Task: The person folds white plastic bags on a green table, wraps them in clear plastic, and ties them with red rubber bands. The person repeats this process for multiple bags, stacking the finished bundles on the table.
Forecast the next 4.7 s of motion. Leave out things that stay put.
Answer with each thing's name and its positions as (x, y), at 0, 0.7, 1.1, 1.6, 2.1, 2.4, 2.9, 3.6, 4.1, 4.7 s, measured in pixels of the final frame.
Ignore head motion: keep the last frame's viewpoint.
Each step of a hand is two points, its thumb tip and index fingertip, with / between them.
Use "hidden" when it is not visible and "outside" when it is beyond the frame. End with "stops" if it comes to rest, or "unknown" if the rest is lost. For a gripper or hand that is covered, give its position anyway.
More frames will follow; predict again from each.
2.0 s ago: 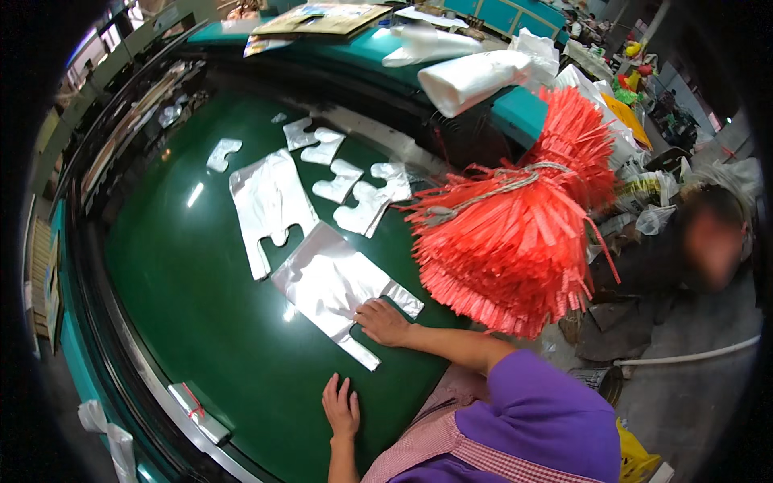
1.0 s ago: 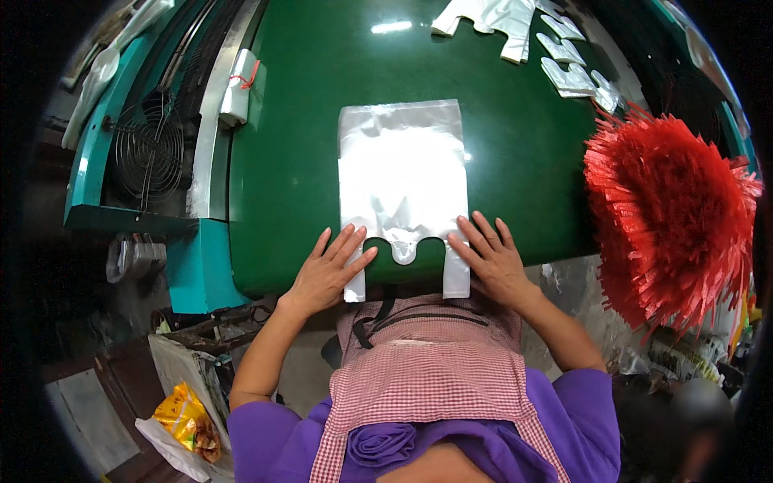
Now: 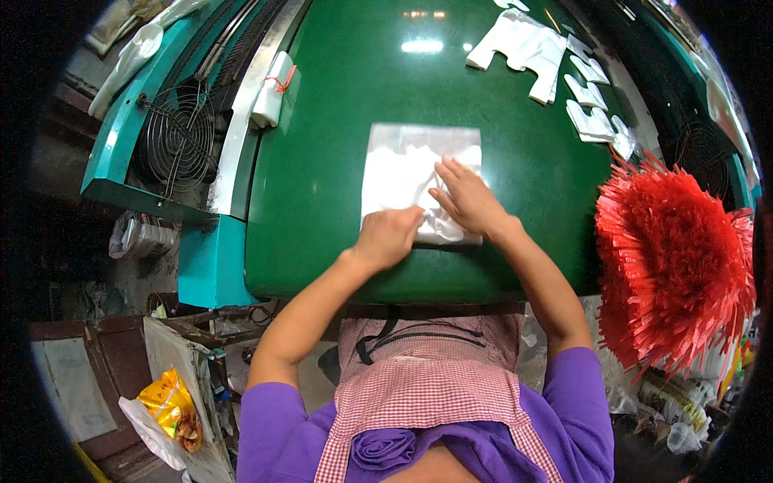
stack of white plastic bags: (420, 184) (424, 187) (421, 220) (437, 247) (444, 257) (430, 266) (372, 225) (412, 236) (410, 228) (334, 89)
red plastic tie strip: hidden hidden hidden hidden hidden hidden (337, 202) (386, 206) (402, 235) (340, 89)
left hand: (415, 224)/(417, 219) (408, 234)/(412, 223) (404, 241)/(418, 233) (408, 278)/(422, 256) (431, 264)/(432, 238) (412, 275)/(414, 254) (358, 229)/(371, 212) (405, 209)/(408, 208) (418, 250)/(409, 247) (339, 133)/(330, 105)
right hand: (435, 194)/(440, 164) (481, 218)/(463, 203) (459, 241)/(436, 227) (453, 285)/(462, 250) (613, 135)/(619, 137) (625, 164)/(618, 164) (403, 303)/(407, 294) (416, 250)/(415, 231) (420, 231)/(416, 229) (347, 106)/(352, 94)

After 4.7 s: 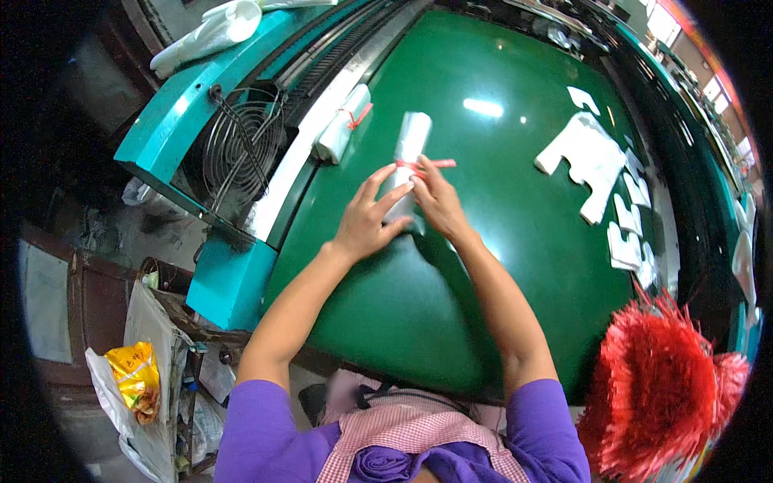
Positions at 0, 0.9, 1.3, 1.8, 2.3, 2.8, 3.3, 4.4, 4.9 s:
stack of white plastic bags: (407, 167) (360, 126) stops
stack of white plastic bags: (587, 153) (521, 227) (480, 289) (493, 288) (488, 295) (493, 280) (481, 283) (473, 347) (466, 355)
red plastic tie strip: (411, 165) (369, 123) stops
left hand: (398, 212)/(398, 181) (414, 262)/(425, 232) (379, 374)/(412, 349) (396, 341)/(407, 338) (379, 356)/(403, 342) (448, 316)/(460, 307) (456, 309)/(456, 302) (431, 321)/(447, 319) (403, 362)/(426, 347)
right hand: (412, 184)/(418, 171) (480, 280)/(490, 271) (464, 301)/(485, 261) (485, 388)/(486, 372) (485, 389)/(488, 364) (466, 327)/(471, 322) (464, 327)/(482, 293) (462, 345)/(452, 330) (443, 379)/(460, 364)

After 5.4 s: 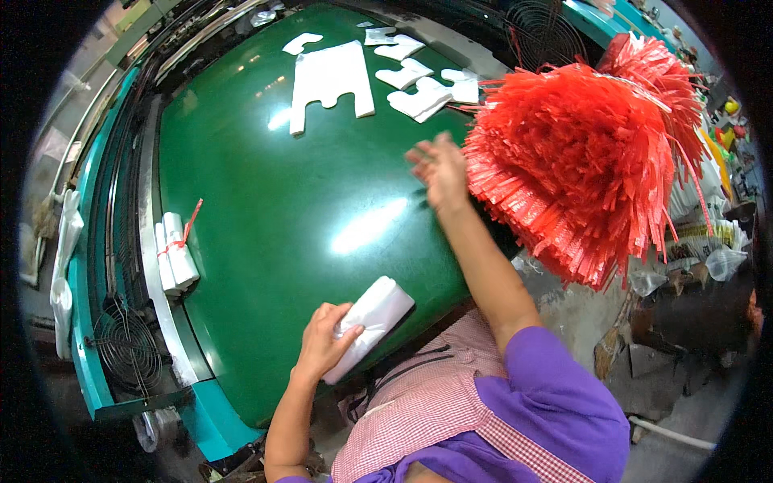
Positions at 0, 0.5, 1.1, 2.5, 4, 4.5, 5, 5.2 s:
stack of white plastic bags: (368, 326) (318, 351) (318, 344) (237, 246) (185, 229) stops
stack of white plastic bags: (331, 75) (331, 75) (331, 75) (331, 75) (315, 265) (314, 281) stops
red plastic tie strip: hidden (394, 203) (298, 312) (256, 245) (189, 219) stops
left hand: (360, 330)/(351, 312) (315, 353)/(316, 341) (333, 317)/(327, 296) (216, 286)/(212, 277) (344, 377)/(336, 344) (320, 375)/(321, 363) (319, 331)/(319, 318) (319, 356)/(321, 357)
right hand: (440, 136)/(433, 137) (354, 311)/(347, 310) (328, 304)/(325, 316) (279, 255)/(268, 223) (363, 295)/(341, 255) (417, 333)/(397, 330) (344, 328)/(352, 317) (356, 318)/(337, 304)

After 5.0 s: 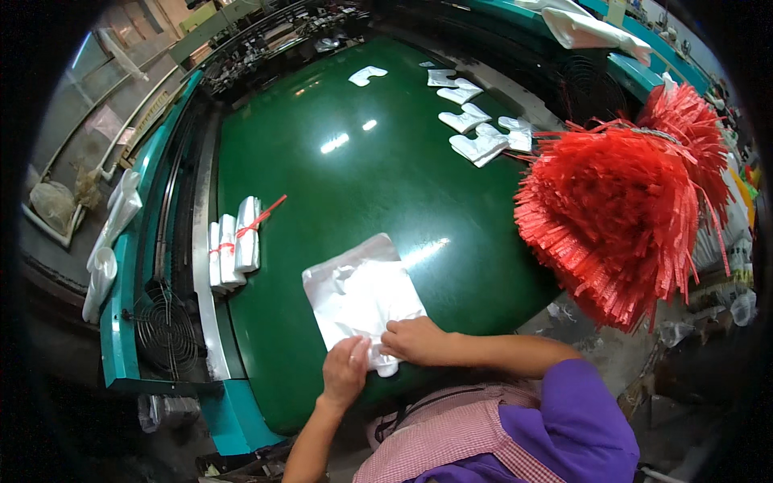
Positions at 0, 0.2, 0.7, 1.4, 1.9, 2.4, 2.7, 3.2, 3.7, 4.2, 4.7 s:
stack of white plastic bags: (365, 297) (368, 301) (367, 309) (367, 309) (367, 309) (367, 309) (367, 309) (367, 309) (366, 307) (363, 304) (368, 316)
left hand: (364, 353)/(368, 340) (369, 372)/(375, 372) (445, 472)/(413, 445) outside/(413, 436) (406, 460)/(381, 423) (419, 473)/(411, 442) (410, 472)/(389, 435) (411, 475)/(399, 440) (388, 385)/(384, 367) (376, 354)/(379, 341) (369, 365)/(371, 355)
right hand: (388, 353)/(396, 344) (400, 345)/(385, 330) (396, 345)/(385, 331) (395, 345)/(384, 331) (396, 343)/(384, 330) (396, 345)/(383, 331) (397, 344)/(383, 331) (397, 345)/(383, 330) (396, 344)/(381, 326) (414, 355)/(398, 335) (396, 302)/(396, 265)

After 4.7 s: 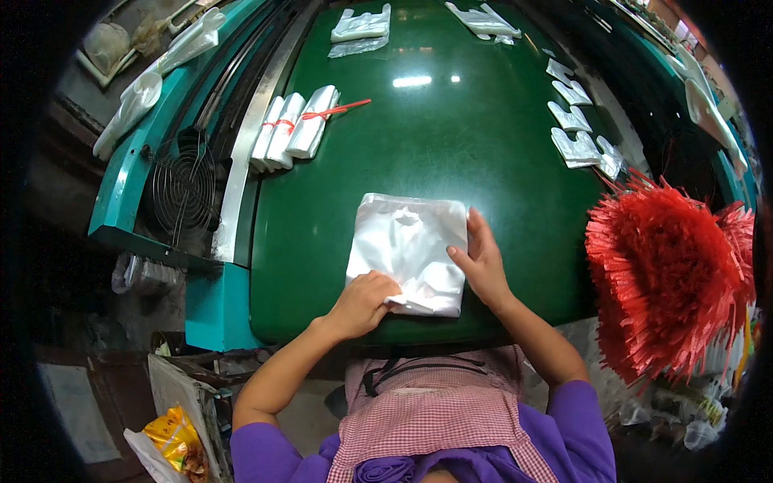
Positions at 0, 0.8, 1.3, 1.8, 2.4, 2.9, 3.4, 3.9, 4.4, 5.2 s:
stack of white plastic bags: (409, 254) (407, 233) (402, 274) (416, 299) (421, 301) (385, 312) (403, 289) (414, 294) (410, 294) (319, 115)
red plastic tie strip: hidden hidden hidden hidden hidden (387, 206) (380, 258) (380, 267) (394, 287) (326, 112)
left hand: (390, 304)/(397, 295) (393, 274)/(401, 259) (390, 293)/(401, 283) (402, 334)/(415, 310) (410, 312)/(412, 285) (366, 315)/(378, 296) (410, 274)/(417, 253) (406, 280)/(406, 278) (383, 260)/(379, 258) (334, 161)/(335, 143)
right hand: (450, 251)/(464, 215) (447, 317)/(437, 300) (440, 288)/(417, 275) (444, 335)/(436, 297) (602, 192)/(592, 187) (400, 344)/(401, 341) (431, 263)/(415, 263) (406, 320)/(404, 312) (411, 310)/(413, 305) (348, 136)/(341, 126)

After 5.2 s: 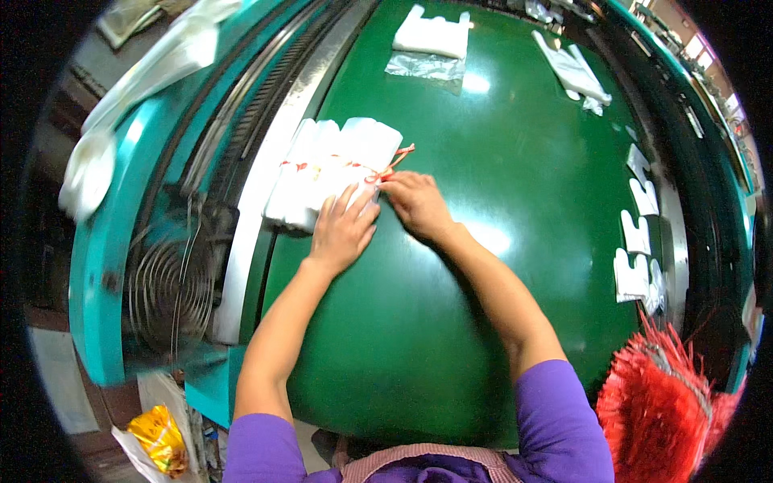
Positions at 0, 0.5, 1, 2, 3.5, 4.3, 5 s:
stack of white plastic bags: (367, 171) (369, 176) (372, 166) (384, 225) stops
stack of white plastic bags: (431, 35) (431, 35) (471, 117) (434, 375) (466, 387) (472, 387) (475, 388)
red plastic tie strip: (378, 178) (380, 180) (383, 172) (400, 213) stops
clear plastic sheet: (425, 68) (427, 60) (488, 170) (560, 305) (630, 326) stops
left hand: (373, 229)/(379, 207) (362, 252)/(373, 234) (358, 244)/(371, 225) (368, 374)/(390, 370) (377, 430)/(400, 425) (429, 423)/(446, 417) (442, 391)/(451, 383)
right hand: (396, 195)/(389, 180) (413, 77)/(417, 60) (507, 174)/(499, 162) (611, 306)/(610, 304) (478, 449)/(476, 428) (458, 398)/(463, 377) (457, 435)/(466, 414)

